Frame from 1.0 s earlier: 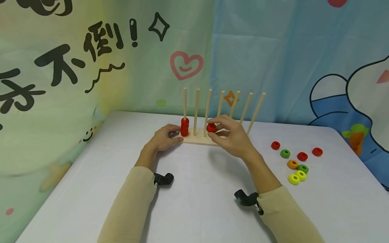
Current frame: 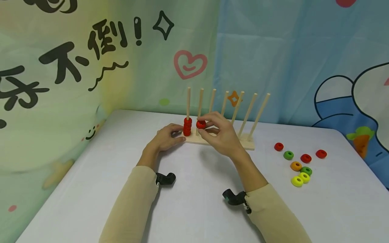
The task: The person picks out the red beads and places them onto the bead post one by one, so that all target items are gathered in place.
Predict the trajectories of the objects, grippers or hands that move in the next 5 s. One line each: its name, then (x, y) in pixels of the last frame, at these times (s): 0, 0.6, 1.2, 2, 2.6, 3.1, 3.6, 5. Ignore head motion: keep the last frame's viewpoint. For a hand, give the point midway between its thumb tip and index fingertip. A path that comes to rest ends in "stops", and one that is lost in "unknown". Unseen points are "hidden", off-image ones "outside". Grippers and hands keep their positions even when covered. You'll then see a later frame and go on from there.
red wooden bead: (201, 124) (196, 119) (192, 108) (191, 91) (191, 87) (187, 116) stops
right hand: (204, 126) (199, 121) (194, 110) (195, 94) (194, 89) (192, 89) (196, 91) (224, 114)

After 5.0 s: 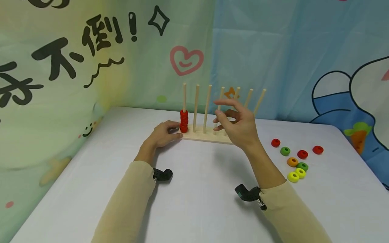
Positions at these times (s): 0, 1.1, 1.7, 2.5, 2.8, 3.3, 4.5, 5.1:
right hand: (220, 110) (248, 121) (265, 124) (282, 129) (287, 132) (293, 135) (302, 149) (301, 154)

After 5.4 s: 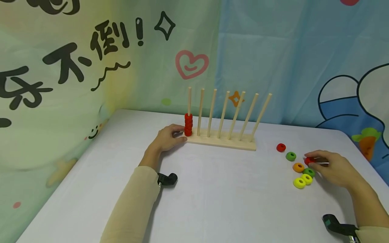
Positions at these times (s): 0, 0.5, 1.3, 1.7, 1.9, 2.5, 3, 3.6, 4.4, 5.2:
red wooden bead: (310, 161) (314, 155) (308, 147) (302, 141) (296, 140) (285, 135) (274, 132) (262, 129) (242, 128) (226, 126)
right hand: (308, 160) (310, 152) (306, 147) (299, 142) (294, 140) (281, 135) (271, 133) (260, 130) (241, 130) (227, 127)

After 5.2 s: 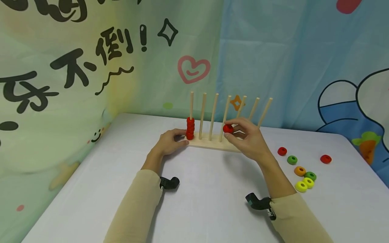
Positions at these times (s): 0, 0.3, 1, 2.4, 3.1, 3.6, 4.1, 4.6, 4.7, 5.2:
red wooden bead: (228, 129) (224, 127) (216, 125) (204, 115) (197, 103) (193, 96) (194, 93) (193, 92) (192, 95) (191, 116)
right hand: (229, 130) (224, 129) (218, 126) (205, 117) (200, 105) (196, 98) (196, 94) (194, 93) (194, 94) (196, 99)

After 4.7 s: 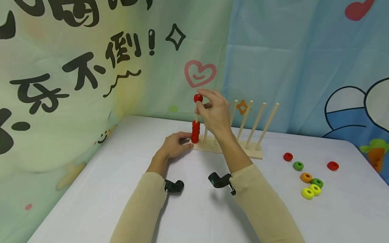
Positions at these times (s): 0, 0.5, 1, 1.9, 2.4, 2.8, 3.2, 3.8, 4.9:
red wooden bead: (198, 98) (196, 119) stops
right hand: (201, 97) (202, 102) (211, 115) (236, 132) (257, 135) (271, 138) (279, 137) (285, 139) (287, 154)

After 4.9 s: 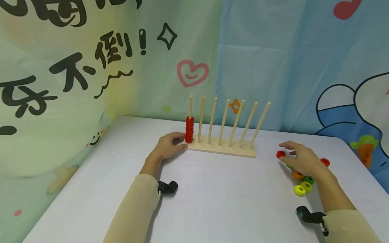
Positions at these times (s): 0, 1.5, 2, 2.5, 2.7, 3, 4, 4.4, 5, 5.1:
red wooden bead: (281, 155) (286, 146) (281, 145) (275, 145) (271, 146) (264, 147) (248, 142) (238, 141) (228, 138) (226, 138)
right hand: (280, 152) (284, 146) (279, 145) (274, 146) (269, 147) (263, 148) (246, 142) (238, 142) (229, 140) (227, 139)

